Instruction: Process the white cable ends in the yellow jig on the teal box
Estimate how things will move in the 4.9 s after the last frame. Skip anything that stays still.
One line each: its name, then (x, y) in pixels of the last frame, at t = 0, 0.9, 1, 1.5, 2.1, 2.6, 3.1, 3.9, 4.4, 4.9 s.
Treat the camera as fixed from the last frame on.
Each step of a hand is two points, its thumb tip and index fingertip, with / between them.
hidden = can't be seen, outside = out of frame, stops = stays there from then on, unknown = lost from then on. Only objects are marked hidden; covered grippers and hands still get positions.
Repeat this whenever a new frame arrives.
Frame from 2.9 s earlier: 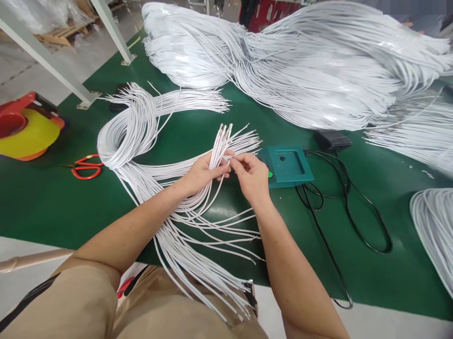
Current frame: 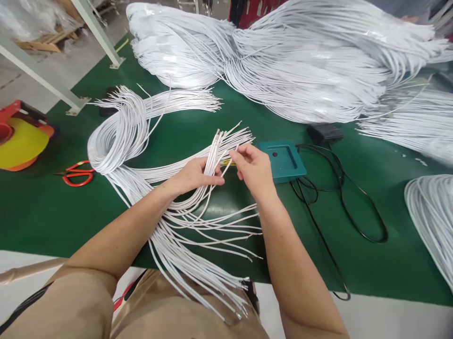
bundle of white cables: (211, 162) (206, 154) (210, 156) (205, 154) (203, 152) (208, 155) (210, 155) (203, 152) (206, 161) (210, 157)
single white cable: (225, 170) (215, 193) (217, 195) (215, 193) (212, 192) (216, 193) (217, 194) (213, 169) hidden hidden
left hand: (226, 180)/(217, 172) (226, 171)/(213, 167) (228, 174)/(217, 170) (224, 169)/(214, 164) (220, 165)/(222, 155) (222, 169)/(220, 157) (222, 171)/(220, 159) (219, 167)/(217, 160) (219, 171)/(220, 163) (221, 173)/(216, 164)

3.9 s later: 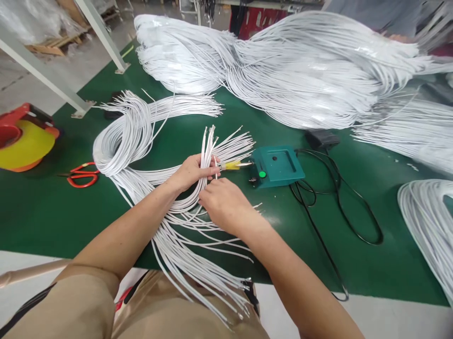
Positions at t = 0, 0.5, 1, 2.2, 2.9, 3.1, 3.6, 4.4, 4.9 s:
bundle of white cables: (206, 155) (208, 164) (213, 161) (209, 159) (211, 160) (209, 158) stops

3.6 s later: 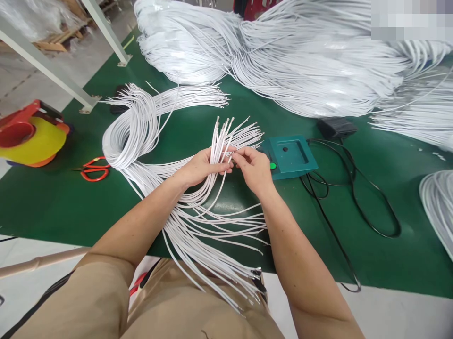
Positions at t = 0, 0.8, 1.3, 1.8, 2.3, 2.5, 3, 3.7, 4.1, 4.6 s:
single white cable: (220, 188) (218, 187) (218, 187) (220, 188) (218, 189) (217, 187) (206, 213) hidden hidden hidden
left hand: (233, 167)/(236, 151) (230, 163)/(232, 149) (229, 161)/(228, 149) (230, 166)/(228, 155) (229, 165)/(225, 154) (227, 162)/(223, 150) (227, 155)/(228, 154) (236, 163)/(223, 159) stops
right hand: (234, 154)/(233, 161) (235, 154)/(231, 159) (248, 156)/(243, 158) (252, 156)/(245, 159) (265, 146)/(272, 132) (256, 148)/(258, 138) (209, 207)/(215, 213) (234, 153)/(236, 161) (240, 149)/(237, 153) (239, 149)/(237, 159)

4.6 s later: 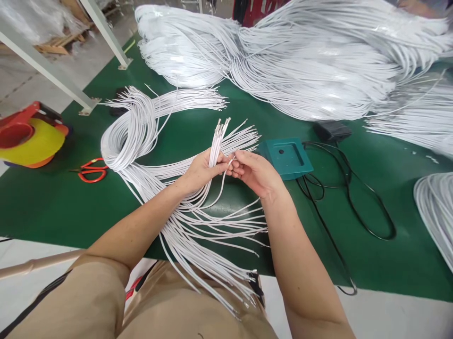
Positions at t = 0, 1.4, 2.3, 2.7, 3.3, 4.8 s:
single white cable: (221, 190) (221, 192) (219, 193) (204, 213) hidden hidden
left hand: (233, 166)/(219, 162) (228, 168)/(225, 155) (226, 162)/(224, 152) (225, 158)/(225, 157) (230, 166)/(218, 162) (232, 167)/(221, 160)
right hand: (235, 151)/(233, 161) (245, 159)/(242, 163) (219, 178)/(217, 179) (208, 205)/(216, 212) (224, 158)/(228, 160) (235, 152)/(232, 160)

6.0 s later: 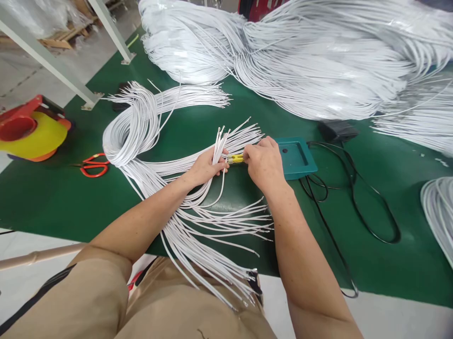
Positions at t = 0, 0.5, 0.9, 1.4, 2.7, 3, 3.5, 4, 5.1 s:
left hand: (228, 166)/(227, 154) (230, 167)/(226, 156) (228, 160)/(223, 150) (228, 155)/(227, 152) (235, 165)/(222, 161) (236, 163)/(234, 147) (230, 158)/(227, 148) (231, 163)/(227, 152) (229, 162)/(225, 152)
right hand: (252, 156)/(245, 159) (264, 147)/(269, 134) (225, 168)/(221, 169) (215, 185)/(223, 196) (239, 148)/(243, 166) (234, 151)/(232, 155) (245, 153)/(242, 147) (252, 156)/(245, 157) (225, 168)/(222, 170)

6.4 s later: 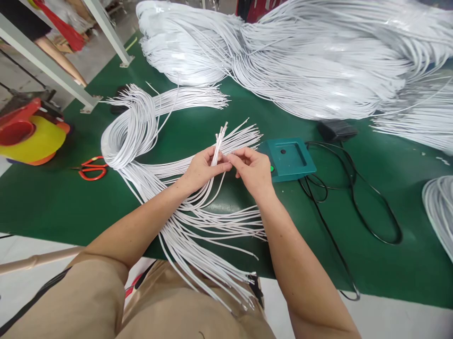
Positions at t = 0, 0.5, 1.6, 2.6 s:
left hand: (233, 166)/(220, 162) (235, 167)/(219, 162) (231, 164)/(229, 152) (228, 169)/(227, 158)
right hand: (229, 155)/(230, 160) (234, 148)/(241, 164) (239, 156)/(236, 157) (262, 148)/(268, 134)

